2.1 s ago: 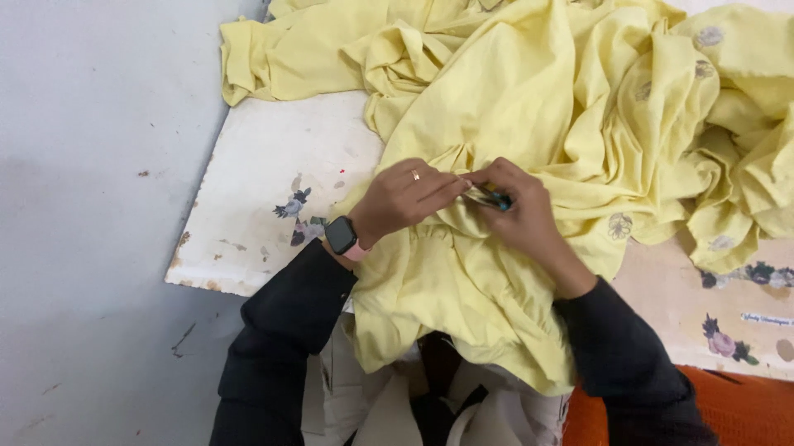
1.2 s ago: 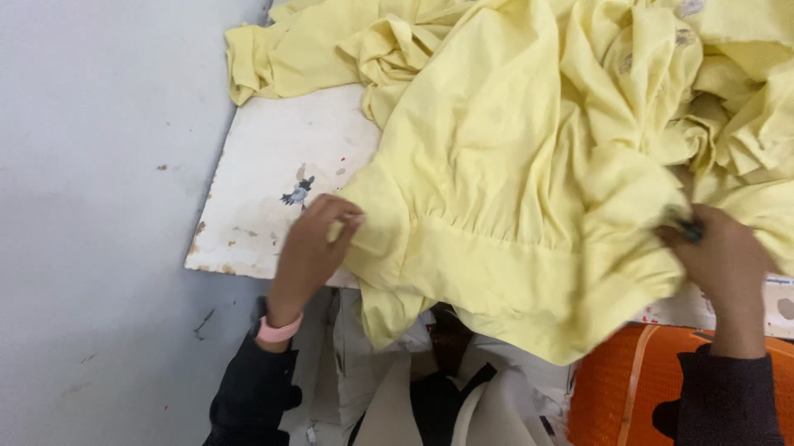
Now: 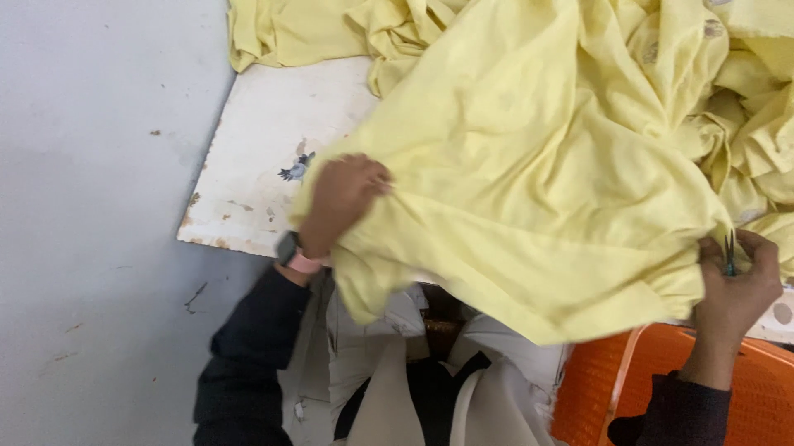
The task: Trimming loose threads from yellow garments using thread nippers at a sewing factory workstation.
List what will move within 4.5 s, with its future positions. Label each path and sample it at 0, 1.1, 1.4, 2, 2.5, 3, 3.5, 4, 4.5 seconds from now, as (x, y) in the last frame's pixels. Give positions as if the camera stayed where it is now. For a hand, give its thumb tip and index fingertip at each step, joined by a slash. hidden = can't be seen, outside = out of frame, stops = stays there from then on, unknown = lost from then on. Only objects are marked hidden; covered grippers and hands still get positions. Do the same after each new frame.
black and teal thread nippers: (729, 254) (768, 234) (640, 257) (668, 274) (628, 277) (591, 259) (578, 254) (568, 247) (561, 238)
yellow embroidered dress: (527, 167) (503, 143) (501, 143) (480, 141) (485, 138) (485, 140) (482, 136) stops
left hand: (387, 184)/(386, 178) (580, 182)/(577, 190) (562, 192)/(563, 190) (557, 193)/(563, 194) (565, 208)/(557, 203) (568, 210)/(557, 204) (568, 203)/(557, 203) (569, 195)/(555, 199) (570, 192)/(553, 199)
right hand: (708, 240)/(733, 235) (752, 211)/(775, 207) (604, 230)/(618, 207) (622, 249)/(625, 264) (597, 271)/(622, 256) (585, 251)/(596, 243) (582, 252)/(591, 250) (572, 248)/(584, 246) (572, 241)/(576, 245)

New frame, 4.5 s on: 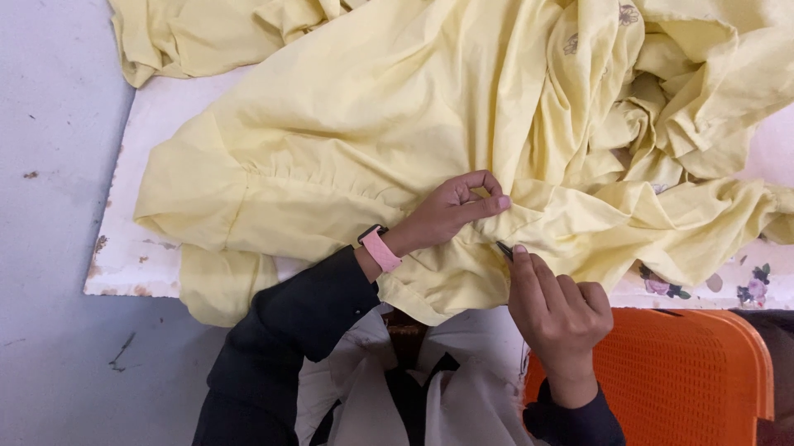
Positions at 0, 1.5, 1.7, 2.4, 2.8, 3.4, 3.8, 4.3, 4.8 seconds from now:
black and teal thread nippers: (505, 250) (515, 264) (520, 262) (579, 272) (549, 286) (532, 259) (556, 233) (588, 268) (538, 91)
yellow embroidered dress: (409, 149) (415, 146) (418, 148) (409, 150) (405, 154) (405, 156) (408, 160) (417, 162) (428, 134)
left hand: (508, 201)/(493, 208) (496, 193)/(494, 195) (499, 198)/(496, 198) (502, 203)/(502, 198) (524, 261)/(530, 242) (509, 234)/(515, 225) (500, 218)/(503, 217) (505, 201)/(505, 195) (441, 141)/(435, 104)
right hand: (516, 252)/(520, 256) (505, 248)/(503, 235) (499, 245)/(498, 238) (567, 248)/(553, 255) (528, 252)/(519, 258) (526, 255)/(534, 255) (538, 231)/(544, 211) (562, 264)/(590, 231) (529, 102)/(535, 81)

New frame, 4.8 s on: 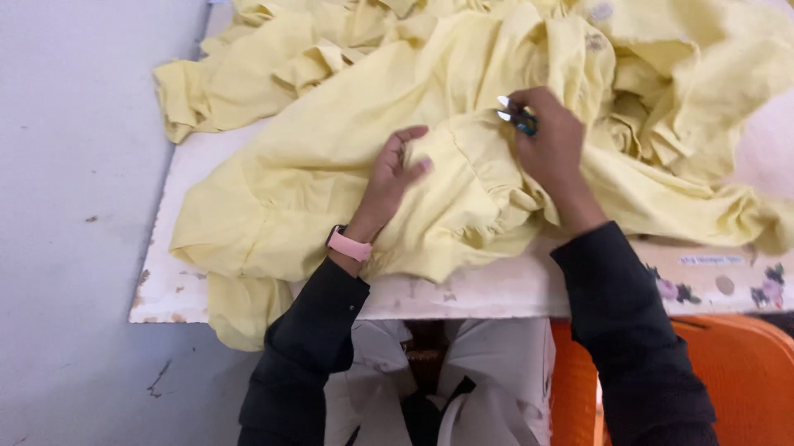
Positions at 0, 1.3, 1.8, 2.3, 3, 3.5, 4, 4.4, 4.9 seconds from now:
black and teal thread nippers: (517, 116) (495, 122) (581, 129) (587, 198) (546, 261) (525, 267) (542, 281) (528, 312) (514, 295)
yellow embroidered dress: (422, 161) (402, 163) (421, 169) (410, 173) (397, 183) (397, 184) (387, 190) (392, 190) (398, 186)
left hand: (431, 166)/(425, 135) (339, 136)/(340, 129) (422, 269)/(406, 230) (435, 264)/(393, 217) (420, 293)/(385, 232) (434, 280)/(422, 234) (445, 298)/(407, 232) (467, 311)/(436, 241) (459, 293)/(423, 229)
right hand: (511, 126)/(513, 108) (492, 133)/(491, 118) (546, 118)/(552, 111) (554, 190)/(566, 180) (499, 243)/(524, 218) (495, 262)/(497, 238) (502, 257)/(507, 255) (521, 279)/(512, 286) (505, 292)/(516, 283)

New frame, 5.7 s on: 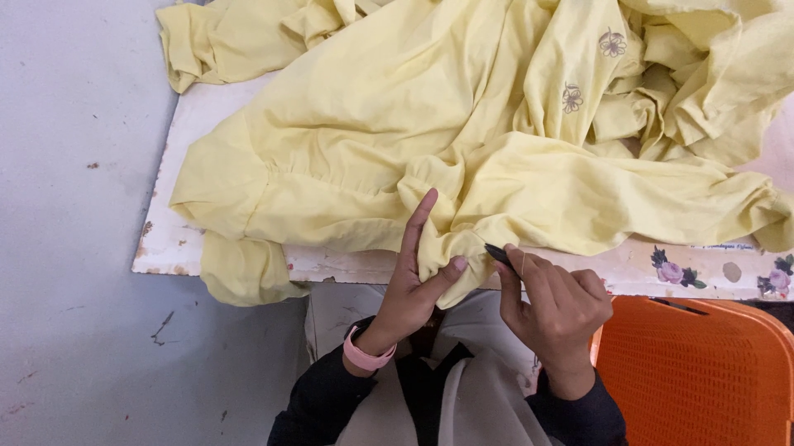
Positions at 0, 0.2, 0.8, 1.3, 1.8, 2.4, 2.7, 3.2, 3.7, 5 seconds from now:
black and teal thread nippers: (499, 255) (526, 256) (516, 223) (442, 208) (757, 18) (458, 114) (462, 131) (457, 133) (456, 130) (468, 141)
yellow embroidered dress: (403, 142) (402, 146) (414, 169) (327, 151) (465, 108) (453, 82) (462, 79) (464, 90) (460, 90) (459, 81)
left hand: (462, 259)/(435, 194) (453, 270)/(425, 188) (310, 259)/(244, 200) (120, 146)/(36, 165) (406, 105)/(347, 11) (396, 114)/(376, 67) (410, 131)/(388, 77) (416, 134)/(392, 85) (407, 118)/(378, 77) (433, 114)/(430, 120)
right hand: (505, 256)/(514, 251) (508, 251)/(511, 236) (488, 212)/(564, 144) (431, 215)/(427, 169) (765, 39)/outside (448, 116)/(464, 94) (435, 137)/(452, 113) (436, 133)/(444, 116) (432, 130)/(439, 113) (444, 137)/(448, 124)

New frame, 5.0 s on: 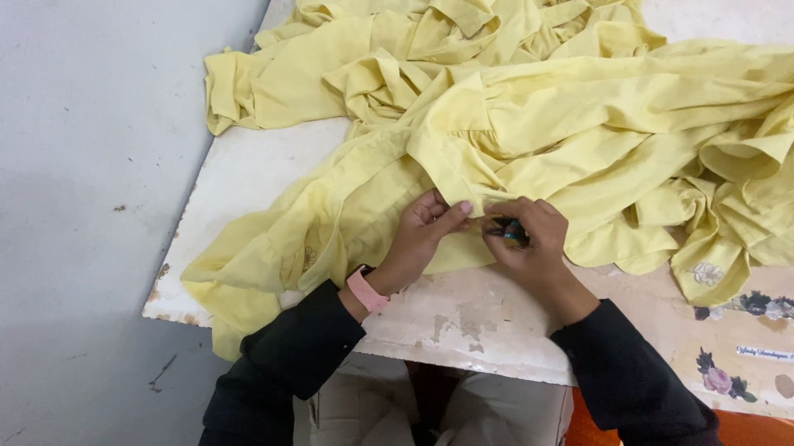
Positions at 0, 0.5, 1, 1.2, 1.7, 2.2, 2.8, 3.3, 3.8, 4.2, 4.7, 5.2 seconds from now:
black and teal thread nippers: (506, 228) (507, 218) (499, 221) (503, 219) (589, 183) (481, 226) (455, 228) (500, 212) (512, 206) (483, 218) (479, 217) (474, 219)
left hand: (473, 199)/(468, 202) (465, 199)/(455, 205) (463, 196)/(452, 200) (463, 196)/(455, 197) (322, 142)/(333, 115) (381, 152)/(389, 144) (387, 160)/(393, 160) (452, 209)/(440, 168) (467, 203)/(456, 217) (460, 195)/(450, 208) (461, 197)/(454, 205) (463, 201)/(456, 207)
right hand: (481, 219)/(486, 208) (485, 218)/(504, 199) (478, 220)/(488, 210) (479, 220)/(494, 200) (572, 176)/(572, 160) (460, 241)/(477, 211) (467, 234)/(462, 226) (490, 212)/(502, 201) (495, 202)/(513, 188) (487, 221)/(493, 210) (483, 223)/(487, 211) (482, 223)/(483, 213)

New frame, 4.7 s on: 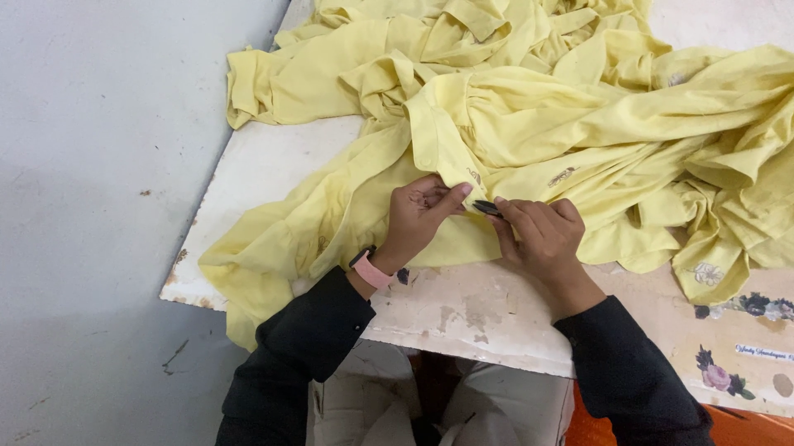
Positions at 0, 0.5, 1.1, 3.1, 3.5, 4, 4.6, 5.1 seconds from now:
black and teal thread nippers: (488, 207) (483, 208) (484, 210) outside (566, 191) (539, 175) (506, 191) (529, 188)
yellow embroidered dress: (502, 170) (503, 169) (504, 171) (526, 231) (519, 231) (509, 230) (507, 231) (503, 223)
left hand: (472, 187)/(464, 196) (473, 191)/(466, 198) (470, 188)/(464, 198) (385, 132)/(388, 148) (456, 164)/(455, 166) (483, 187)/(483, 183) (476, 179)/(472, 176) (456, 159)/(454, 161)
right hand: (492, 213)/(496, 201) (491, 213)/(492, 203) (492, 210)/(493, 204) (788, 229)/outside (551, 194)/(530, 168) (523, 183)/(542, 163) (516, 191)/(516, 184) (505, 202)/(525, 166)

